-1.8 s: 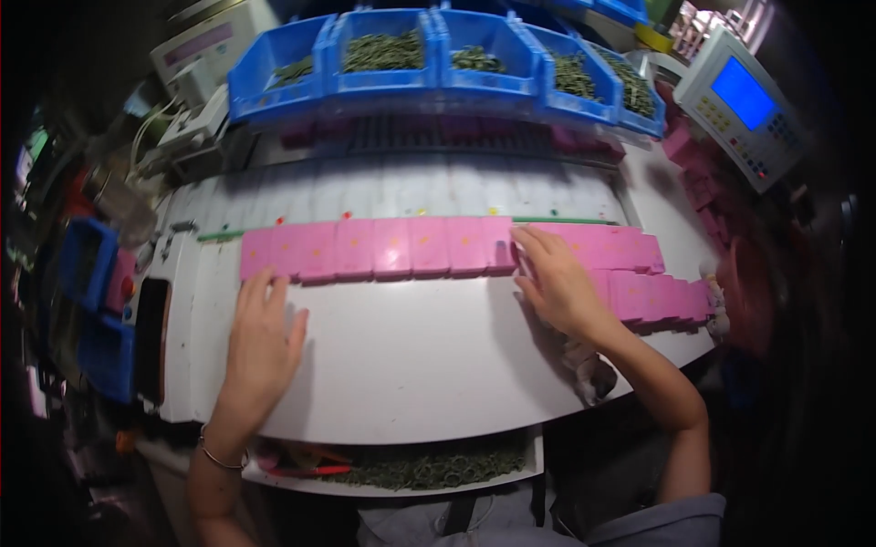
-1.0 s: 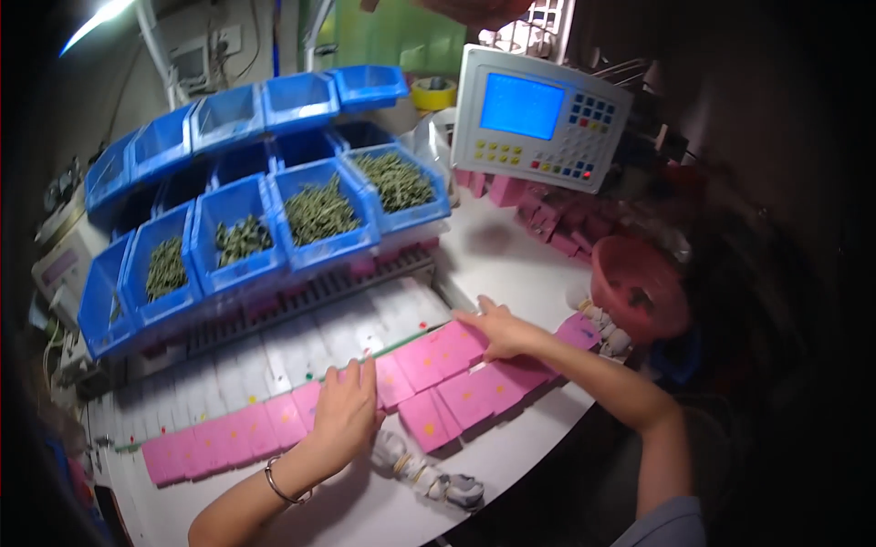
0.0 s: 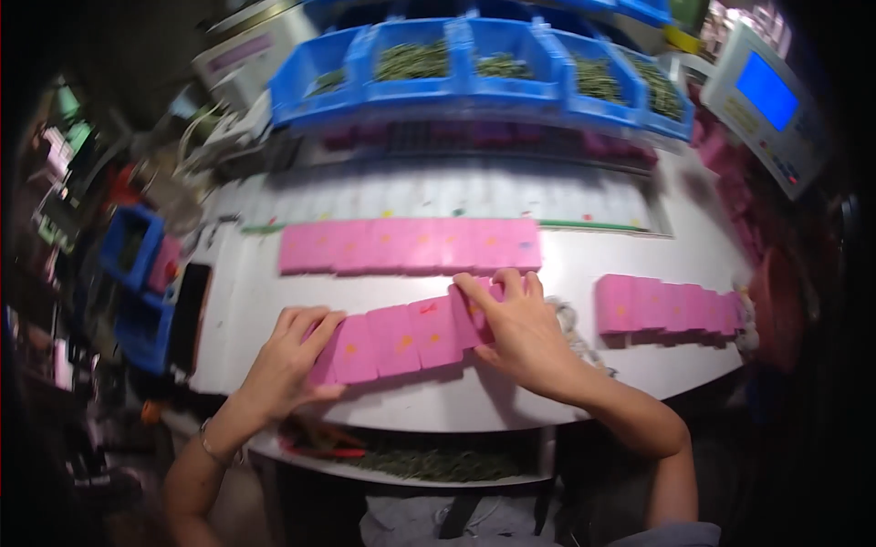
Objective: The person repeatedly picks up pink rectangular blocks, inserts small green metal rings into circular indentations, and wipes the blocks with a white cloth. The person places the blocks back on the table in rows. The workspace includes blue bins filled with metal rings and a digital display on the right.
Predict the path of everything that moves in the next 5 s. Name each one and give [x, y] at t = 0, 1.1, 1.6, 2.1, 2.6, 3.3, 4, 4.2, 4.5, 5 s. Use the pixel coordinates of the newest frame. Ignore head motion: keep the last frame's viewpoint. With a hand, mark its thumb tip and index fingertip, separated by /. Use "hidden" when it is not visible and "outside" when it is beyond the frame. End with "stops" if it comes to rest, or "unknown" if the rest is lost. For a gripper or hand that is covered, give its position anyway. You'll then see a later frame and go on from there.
pink rubber mold block: [495, 294] [451, 374] [434, 405] [447, 396] [447, 387] [436, 386] [452, 431] stops
pink rubber mold block with yellow dot: [468, 316] [428, 317] stops
pink rubber mold block with red writing: [437, 332] [395, 329] stops
pink rubber mold block with yellow dot: [396, 341] [358, 328] stops
pair of pink mold blocks with blue and yellow dots: [341, 351] [310, 325] stops
green ring with stem: hidden hidden [465, 392] [461, 406] [464, 406] [472, 402] [508, 410] [505, 414] [505, 418] [474, 422]
left hand: [335, 386]/[340, 316] [453, 366]/[492, 365] [432, 374]/[485, 403] [435, 380]/[476, 423] [434, 370]/[477, 418] [433, 344]/[485, 399] [498, 422]/[491, 398] [495, 423]/[489, 398] [490, 425]/[486, 399] [483, 427]/[486, 410]
right hand: [485, 343]/[464, 281] [470, 408]/[504, 363] [478, 374]/[472, 354] [468, 401]/[472, 394] [469, 407]/[476, 398] [486, 406]/[480, 396] [515, 420]/[518, 401] [515, 420]/[516, 397] [528, 414]/[541, 403] [498, 427]/[502, 421]

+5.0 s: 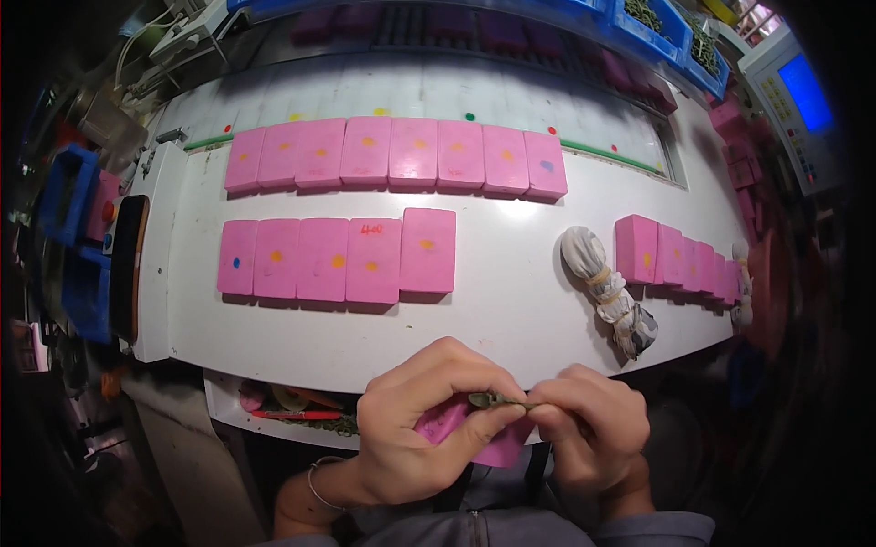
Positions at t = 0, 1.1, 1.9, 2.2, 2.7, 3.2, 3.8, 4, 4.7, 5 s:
pink rubber mold block: [472, 431] [467, 419] [493, 329] [477, 321] [481, 310] [474, 321] [493, 308] [508, 345] [217, 127] [203, 86]
tied white cloth pouch: [606, 290] [606, 290] [578, 303] [516, 312] [514, 306] [542, 319] [550, 290] [565, 308] stops
left hand: [505, 408]/[514, 388] [367, 294]/[483, 265] [437, 264]/[484, 276] [443, 257]/[482, 256] [457, 248]/[491, 239] [443, 252]/[479, 222] [433, 271]/[489, 263] [487, 336]/[506, 258] [231, 129]/[266, 142] [210, 99]/[199, 99]
right hand: [525, 406]/[530, 398] [501, 332]/[486, 316] [591, 344]/[582, 284] [554, 351]/[527, 293] [542, 360]/[512, 305] [550, 376]/[532, 324] [531, 356]/[546, 285] [506, 347]/[516, 305] [425, 309]/[429, 216] [427, 313]/[423, 221]

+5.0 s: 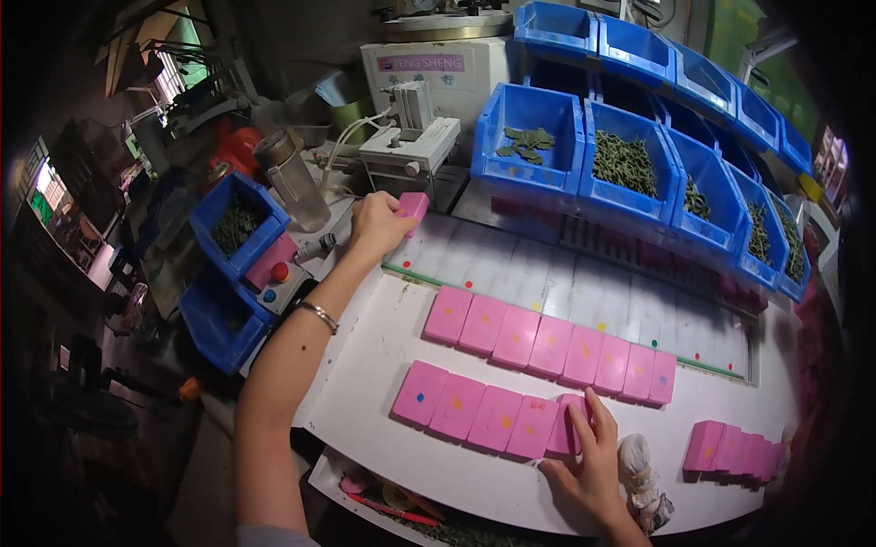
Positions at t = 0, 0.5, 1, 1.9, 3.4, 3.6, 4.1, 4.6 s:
pink rubber mold block with yellow dot: [568, 424] [568, 424] [568, 424] [589, 475] [569, 532] [562, 530] outside outside
left hand: [411, 222]/[397, 213] [411, 218]/[394, 209] [500, 282]/[494, 259] [592, 490]/[595, 460] [575, 475]/[581, 524] [570, 470]/[582, 525] [573, 538]/[581, 515] [577, 543]/[584, 532]
right hand: [544, 467]/[572, 406] outside outside [576, 508]/[623, 460] [589, 515]/[591, 513] [596, 518]/[596, 515] [588, 539]/[597, 523] outside/[588, 541]

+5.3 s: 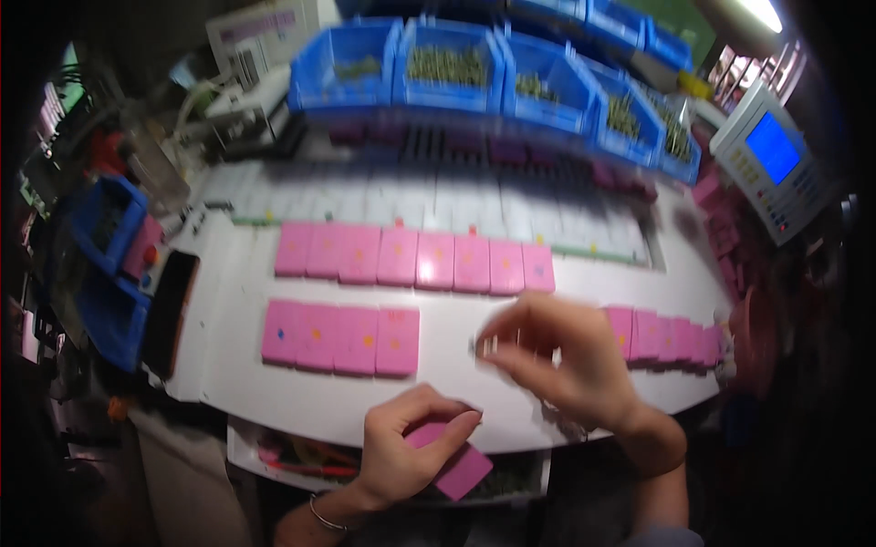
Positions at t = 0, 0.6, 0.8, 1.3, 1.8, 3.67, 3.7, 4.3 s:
pink rubber mold block with yellow dot: [452, 459] [461, 441] [488, 442] [477, 442] [466, 424] [445, 389] [436, 382] [247, 159]
tied white cloth pouch: [564, 417] [564, 417] [564, 417] [554, 370] [497, 393] [559, 368] stops
left hand: [472, 419]/[469, 408] [397, 335]/[487, 354] [449, 418]/[499, 346] [439, 391]/[487, 391] [436, 348]/[466, 355] [449, 377]/[452, 327] [437, 363]/[441, 319] [253, 160]/[235, 162]
right hand: [487, 357]/[493, 341] [468, 429]/[474, 396] [496, 357]/[475, 399] [536, 374]/[527, 340] [518, 426]/[491, 391] [457, 392]/[462, 354] [447, 384]/[455, 340] [416, 384]/[408, 310]

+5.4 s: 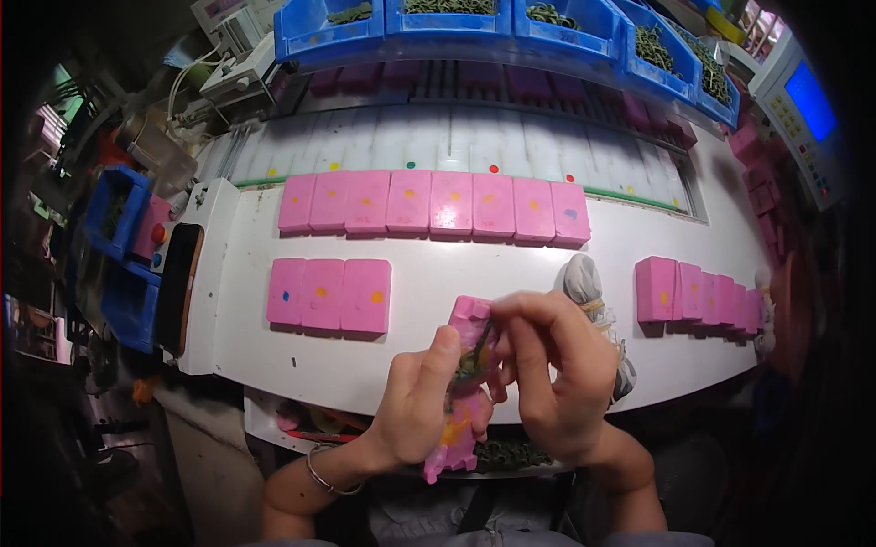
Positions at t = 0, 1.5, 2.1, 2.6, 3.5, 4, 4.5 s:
pink rubber mold block with red writing: [463, 383] [467, 406] [466, 429] [457, 432] [407, 367] [434, 348] [452, 373]
green ring with stem: [471, 362] [498, 388] [532, 389] [514, 407] [424, 317] [431, 229] hidden
left hand: [439, 324]/[502, 368] [464, 324]/[519, 393] [522, 428]/[513, 375] [504, 413]/[496, 390] [413, 305]/[425, 282] [438, 274]/[460, 277] [372, 296]/[457, 252]
right hand: [507, 328]/[500, 308] [498, 393]/[504, 381] [539, 403]/[543, 376] [528, 409]/[533, 393] [436, 303]/[453, 312] [443, 249]/[427, 230] [491, 296]/[462, 294]

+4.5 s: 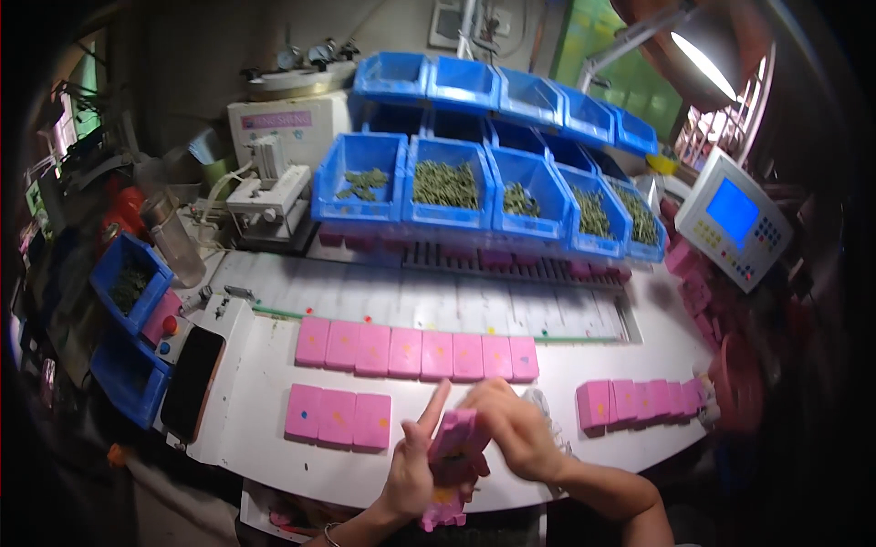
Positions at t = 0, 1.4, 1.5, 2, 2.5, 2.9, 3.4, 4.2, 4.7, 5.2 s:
pink rubber mold block with red writing: [454, 462] [473, 464] [473, 453] [482, 444] [430, 446] [264, 282] [268, 248] [286, 274] hidden hidden
pink rubber mold block with yellow dot: [371, 420] [371, 420] [371, 420] [371, 420] [371, 420] [370, 423] [377, 423] [427, 450] [439, 468] [435, 472]
tied white cloth pouch: [549, 435] [486, 447] [495, 448] [504, 437] [526, 452] stops
green ring with stem: hidden hidden hidden hidden hidden hidden hidden [425, 431] [444, 461] [442, 466]
left hand: [406, 417]/[445, 391] [451, 423]/[470, 418] [445, 421]/[470, 419] [445, 429]/[467, 413] [446, 435]/[454, 403] [264, 280]/[277, 290] [276, 255]/[259, 247] [399, 412]/[447, 430] [421, 438]/[454, 473] [423, 428]/[459, 474]
right hand: [477, 416]/[457, 416] [506, 482]/[478, 450] [510, 483]/[486, 448] [500, 480]/[495, 426] [448, 451]/[449, 425] [383, 459]/[381, 399] [384, 455]/[384, 393] [449, 482]/[445, 465] [463, 440]/[462, 430] [461, 466]/[462, 457]

